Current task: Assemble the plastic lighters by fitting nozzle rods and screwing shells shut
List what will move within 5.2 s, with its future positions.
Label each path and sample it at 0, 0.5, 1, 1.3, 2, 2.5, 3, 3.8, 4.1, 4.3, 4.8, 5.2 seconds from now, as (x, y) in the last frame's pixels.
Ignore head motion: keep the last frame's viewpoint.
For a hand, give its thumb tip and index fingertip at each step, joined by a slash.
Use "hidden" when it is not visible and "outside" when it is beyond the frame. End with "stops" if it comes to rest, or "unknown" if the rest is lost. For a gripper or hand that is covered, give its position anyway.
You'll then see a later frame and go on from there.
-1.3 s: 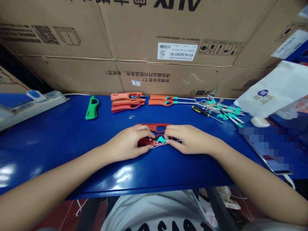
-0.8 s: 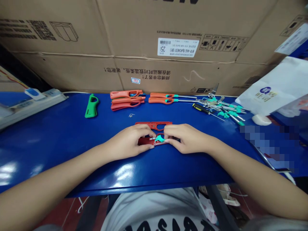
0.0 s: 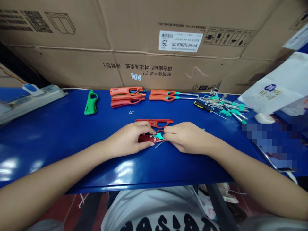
red lighter shell half with wiring: (150, 138) (149, 139) (154, 138) (154, 139) (155, 136) stops
right hand: (169, 138)/(168, 141) (172, 138)/(169, 142) (169, 139)/(167, 141) (166, 136)/(165, 140) (165, 136)/(165, 139) (163, 134)/(164, 136) (164, 136)/(165, 136) (162, 132)/(165, 134) (163, 135)/(166, 135) (162, 132)/(166, 133) (200, 106)/(200, 101) (212, 103)/(207, 102)

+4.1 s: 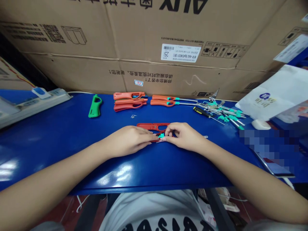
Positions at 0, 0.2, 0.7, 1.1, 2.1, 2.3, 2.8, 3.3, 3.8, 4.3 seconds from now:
small silver metal lighter part: hidden hidden hidden hidden hidden hidden (211, 104) (173, 120) (161, 135) (151, 128)
left hand: (151, 143)/(160, 141) (150, 143)/(160, 142) (151, 144)/(160, 140) (150, 142)/(157, 139) (149, 144)/(152, 138) (149, 144)/(152, 138) (148, 143)/(152, 138) (159, 137)/(161, 124) (161, 141)/(161, 140) (156, 134)/(152, 133)
right hand: (164, 138)/(166, 138) (163, 136)/(166, 137) (199, 111)/(199, 106) (211, 109)/(206, 107) (213, 105)/(211, 104) (211, 106)/(210, 105) (209, 107)/(209, 105) (173, 118)/(174, 118) (164, 133)/(159, 134) (165, 136)/(163, 135)

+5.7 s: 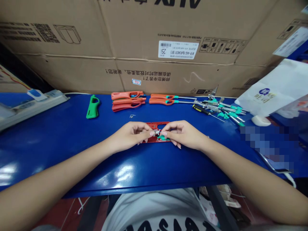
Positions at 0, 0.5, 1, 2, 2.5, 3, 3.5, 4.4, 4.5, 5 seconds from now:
right hand: (159, 135)/(161, 136) (159, 135)/(162, 136) (159, 137)/(161, 137) (159, 139)/(161, 139) (159, 135)/(161, 137) (159, 134)/(161, 136) (159, 134)/(162, 136) (159, 134)/(162, 136) (160, 134)/(162, 136) (161, 138)/(157, 129)

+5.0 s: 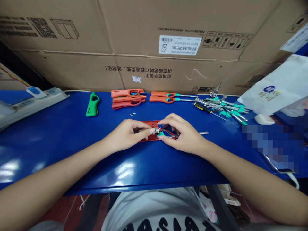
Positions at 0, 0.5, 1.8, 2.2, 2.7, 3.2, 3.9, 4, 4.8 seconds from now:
metal nozzle rod with teal collar: (201, 133) (198, 133) (202, 133) (203, 133) (202, 134) (201, 134) (184, 137) (184, 137) hidden
small silver metal lighter part: (156, 131) (154, 136) (156, 137) (159, 137) (160, 137) (160, 137) (153, 139) (153, 139) hidden
left hand: (156, 131)/(156, 135) (153, 144)/(154, 132) (151, 139)/(156, 136) (154, 142)/(163, 139) (153, 142)/(163, 140) (154, 142)/(163, 140) (150, 143)/(157, 141) (149, 142)/(156, 140) (146, 142)/(161, 141)
right hand: (161, 136)/(158, 127) (159, 137)/(157, 135) (166, 134)/(159, 130) (164, 133)/(163, 132) (163, 134)/(162, 133) (163, 135)/(161, 134) (173, 128)/(170, 128) (175, 130)/(174, 130) (171, 137)/(169, 139)

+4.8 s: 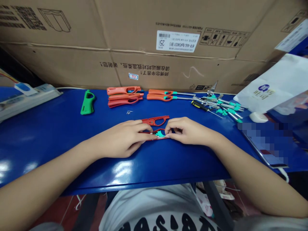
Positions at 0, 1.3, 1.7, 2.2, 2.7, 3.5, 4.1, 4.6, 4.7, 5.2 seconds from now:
red lighter cover half: (152, 121) (152, 121) (152, 121) (153, 121) (154, 119) (154, 134) stops
left hand: (143, 140)/(159, 139) (142, 141)/(160, 139) (144, 140)/(160, 139) (145, 136)/(154, 134) (143, 124)/(151, 118) (147, 140)/(150, 134) (146, 140)/(148, 135) (147, 140)/(149, 135) (147, 141)/(149, 135) (146, 141)/(146, 138)
right hand: (168, 136)/(167, 137) (168, 137)/(166, 139) (168, 137)/(166, 138) (172, 123)/(164, 123) (169, 119)/(169, 119) (164, 140)/(156, 127) (162, 140)/(156, 131) stops

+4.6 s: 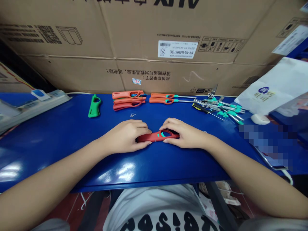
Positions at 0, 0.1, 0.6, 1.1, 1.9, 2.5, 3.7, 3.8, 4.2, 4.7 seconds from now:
red lighter shell half with wiring: (155, 139) (155, 139) (155, 139) (156, 139) (158, 129) (153, 138) (153, 129) (152, 130) (148, 127) (144, 122)
red lighter cover half: (155, 136) (155, 136) (156, 136) (156, 136) (158, 127) (154, 135) (153, 126) (152, 128) (148, 125) (144, 120)
metal nozzle rod with teal collar: hidden hidden hidden hidden hidden (201, 129) (207, 125) (207, 125) (176, 125) (180, 118)
left hand: (149, 141)/(152, 136) (149, 142)/(152, 136) (149, 142)/(149, 139) (149, 141)/(147, 139) (149, 131)/(145, 131) (155, 131)/(150, 141) (148, 133)/(143, 134) (148, 135)/(146, 135) (146, 131)/(147, 128) (143, 126)/(144, 122)
right hand: (164, 141)/(159, 133) (165, 142)/(160, 134) (164, 142)/(159, 133) (163, 142)/(159, 133) (167, 134)/(171, 133) (163, 141)/(158, 133) (169, 131)/(174, 132) (168, 132)/(173, 133) (169, 132)/(169, 125) (179, 122)/(177, 119)

